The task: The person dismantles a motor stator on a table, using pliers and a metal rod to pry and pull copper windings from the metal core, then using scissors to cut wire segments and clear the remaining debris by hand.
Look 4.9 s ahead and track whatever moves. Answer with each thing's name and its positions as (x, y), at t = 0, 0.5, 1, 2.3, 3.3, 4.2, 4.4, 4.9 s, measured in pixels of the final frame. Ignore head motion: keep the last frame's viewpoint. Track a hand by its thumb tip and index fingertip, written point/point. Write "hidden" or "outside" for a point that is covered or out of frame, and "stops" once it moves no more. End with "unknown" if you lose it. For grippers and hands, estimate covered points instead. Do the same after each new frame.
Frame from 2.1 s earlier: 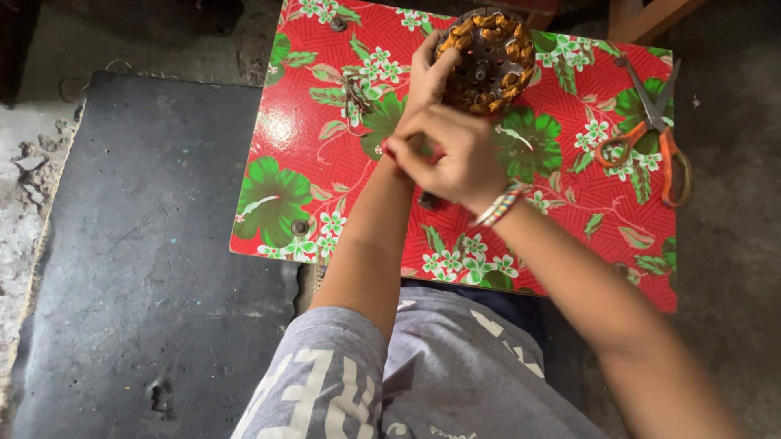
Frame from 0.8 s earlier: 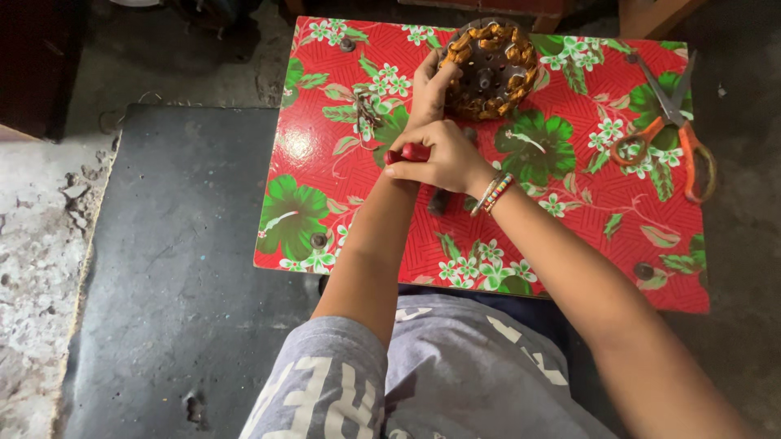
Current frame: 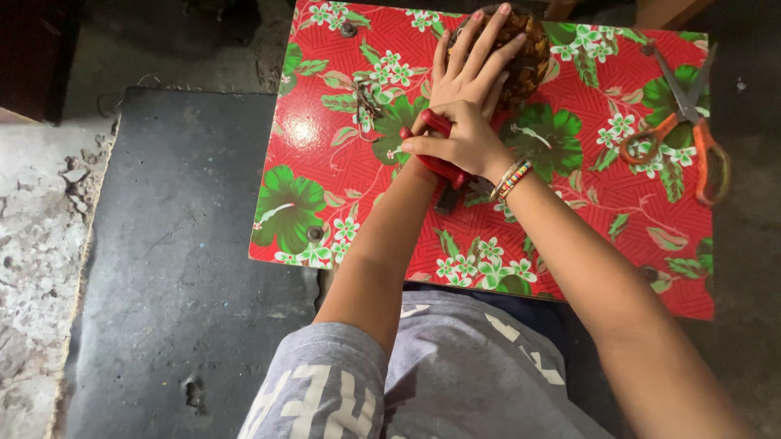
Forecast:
round motor stator with copper windings: (503, 56) (501, 55) (501, 54) (500, 51) (499, 55) (508, 26) (517, 20) (513, 21)
red-handled pliers: (438, 154) (440, 157) (441, 157) (442, 158) (433, 133) (509, 55) (523, 48) (517, 69)
left hand: (502, 73)/(516, 35) (499, 71)/(506, 49) (497, 69)/(504, 49) (506, 84)/(507, 41) (508, 86)/(508, 37) (512, 69)/outside (516, 68)/outside (498, 58)/outside
right hand: (409, 147)/(415, 144) (408, 146)/(417, 149) (409, 145)/(420, 149) (410, 140)/(418, 142) (415, 161)/(429, 133) (482, 59)/(513, 60) (503, 40)/(526, 40) (499, 76)/(507, 62)

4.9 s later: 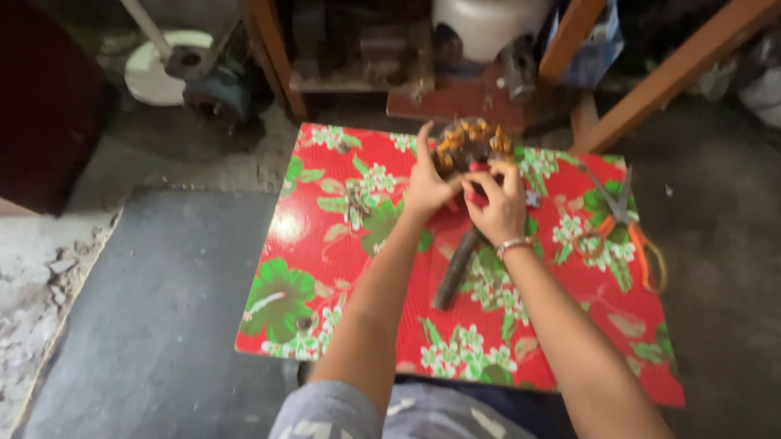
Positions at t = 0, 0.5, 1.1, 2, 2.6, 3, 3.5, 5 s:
red-handled pliers: (478, 183) (474, 191) (513, 167) (497, 168) (466, 190) (467, 187) (493, 194) (505, 192)
left hand: (464, 175)/(437, 124) (451, 174)/(437, 138) (450, 165)/(438, 142) (448, 168)/(436, 144) (443, 167)/(432, 144) (443, 168)/(432, 147) (442, 168)/(432, 146) (447, 172)/(436, 151)
right hand: (465, 187)/(470, 177) (467, 203)/(464, 174) (541, 149)/(573, 129) (502, 172)/(537, 115) (454, 210)/(466, 161) (462, 187)/(477, 165) (494, 193)/(503, 178) (546, 178)/(540, 182)

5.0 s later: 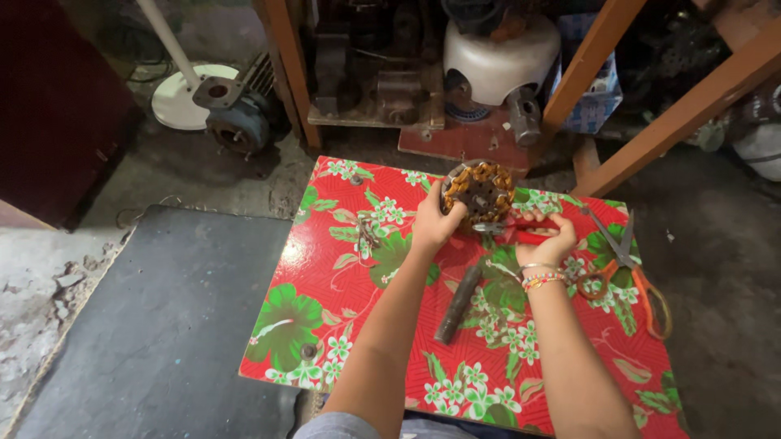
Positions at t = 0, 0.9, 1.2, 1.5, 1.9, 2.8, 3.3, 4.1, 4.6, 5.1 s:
round motor stator with copper windings: (477, 193) (462, 202) (463, 199) stops
red-handled pliers: (515, 229) (472, 195) (479, 191) (483, 194) (489, 197) (519, 242) (518, 237) (512, 233) (511, 236) (511, 214)
left hand: (460, 206)/(450, 186) (453, 202)/(445, 194) (456, 203)/(450, 191) (457, 201)/(450, 186) (456, 201)/(450, 188) (449, 205)/(442, 187) (447, 205)/(443, 188) (449, 205)/(442, 185) (449, 204)/(440, 182) (450, 204)/(435, 181)
right hand: (557, 217)/(550, 221) (455, 187)/(459, 186) (469, 175)/(471, 172) (471, 173)/(473, 172) (484, 176)/(484, 175) (539, 246)/(544, 228) (537, 254)/(536, 215) (525, 244)/(518, 218) (513, 256)/(496, 246) (500, 225)/(481, 192)

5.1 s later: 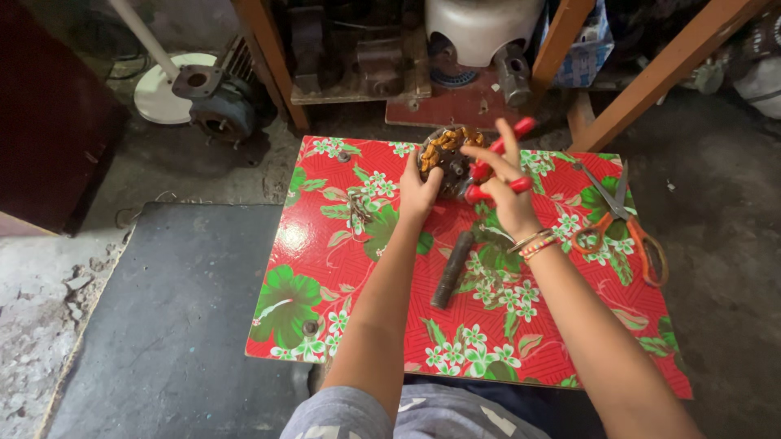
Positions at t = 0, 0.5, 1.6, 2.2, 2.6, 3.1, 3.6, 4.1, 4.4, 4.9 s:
red-handled pliers: (495, 171) (493, 180) (479, 175) (463, 177) (445, 180) (502, 173) (501, 188) (470, 206) (474, 206) (476, 202)
right hand: (486, 183)/(465, 152) (490, 178)/(488, 176) (480, 189)/(467, 170) (468, 186)/(453, 173) (445, 201)/(428, 186) (491, 173)/(500, 154) (507, 187)/(512, 183) (454, 216)/(460, 184) (459, 217)/(473, 179) (457, 213)/(479, 170)

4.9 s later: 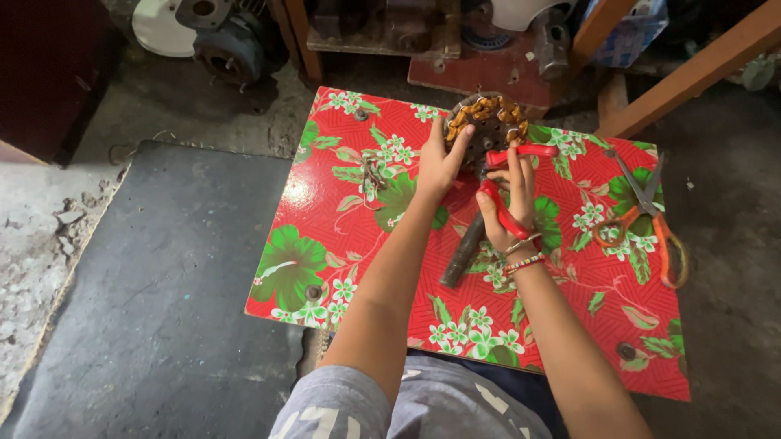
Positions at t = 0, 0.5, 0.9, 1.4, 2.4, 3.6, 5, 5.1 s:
red-handled pliers: (504, 183) (494, 190) (485, 194) (518, 161) (514, 141) (511, 152) (464, 194) (466, 192)
left hand: (470, 128)/(454, 126) (468, 127)/(454, 123) (467, 125)/(453, 121) (469, 128)/(453, 124) (472, 134)/(452, 131) (512, 107)/(498, 84) (480, 82)/(476, 93) (480, 81)/(475, 93)
right hand: (481, 192)/(513, 148) (481, 193)/(502, 161) (451, 185)/(477, 169) (506, 155)/(533, 128) (572, 69)/(551, 99) (559, 90)/(540, 118) (428, 246)/(450, 236) (431, 253)/(452, 239)

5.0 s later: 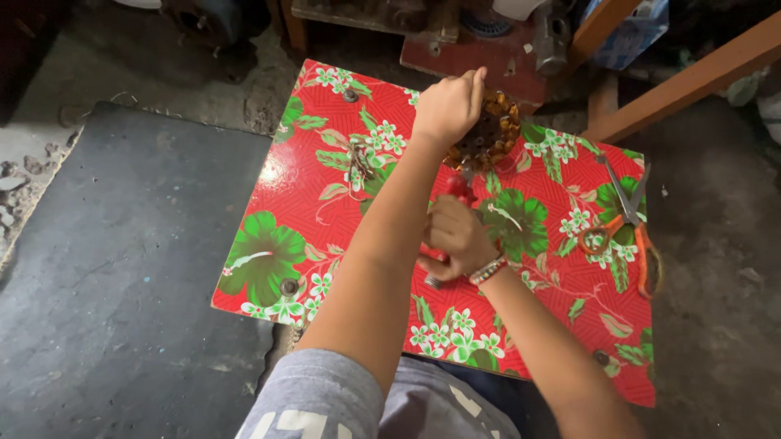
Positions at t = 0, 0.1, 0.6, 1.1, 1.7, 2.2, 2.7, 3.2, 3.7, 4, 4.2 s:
round motor stator with copper windings: (481, 129) (481, 130) (483, 130) (494, 137) (494, 133) (488, 132) (472, 127) (463, 122) (457, 118) (467, 118) (468, 119)
red-handled pliers: (458, 195) (460, 194) (530, 144) (539, 152) (484, 198) (505, 213) (503, 211) (506, 206) (509, 198) stops
left hand: (482, 73)/(476, 85) (482, 72)/(475, 84) (486, 77)/(477, 87) (503, 83)/(487, 99) (498, 76)/(477, 101) (479, 73)/(470, 100) (442, 78)/(446, 99) (425, 85)/(432, 102) (422, 82)/(428, 93) (467, 106)/(440, 93) (473, 113)/(443, 93)
right hand: (416, 248)/(439, 239) (418, 256)/(441, 242) (630, 84)/(595, 116) (624, 101)/(606, 122) (449, 248)/(471, 258) (529, 219)/(535, 231) (496, 242)/(522, 207) (504, 229)/(523, 223) (510, 225)/(488, 209) (527, 217)/(499, 203) (531, 224)/(503, 208)

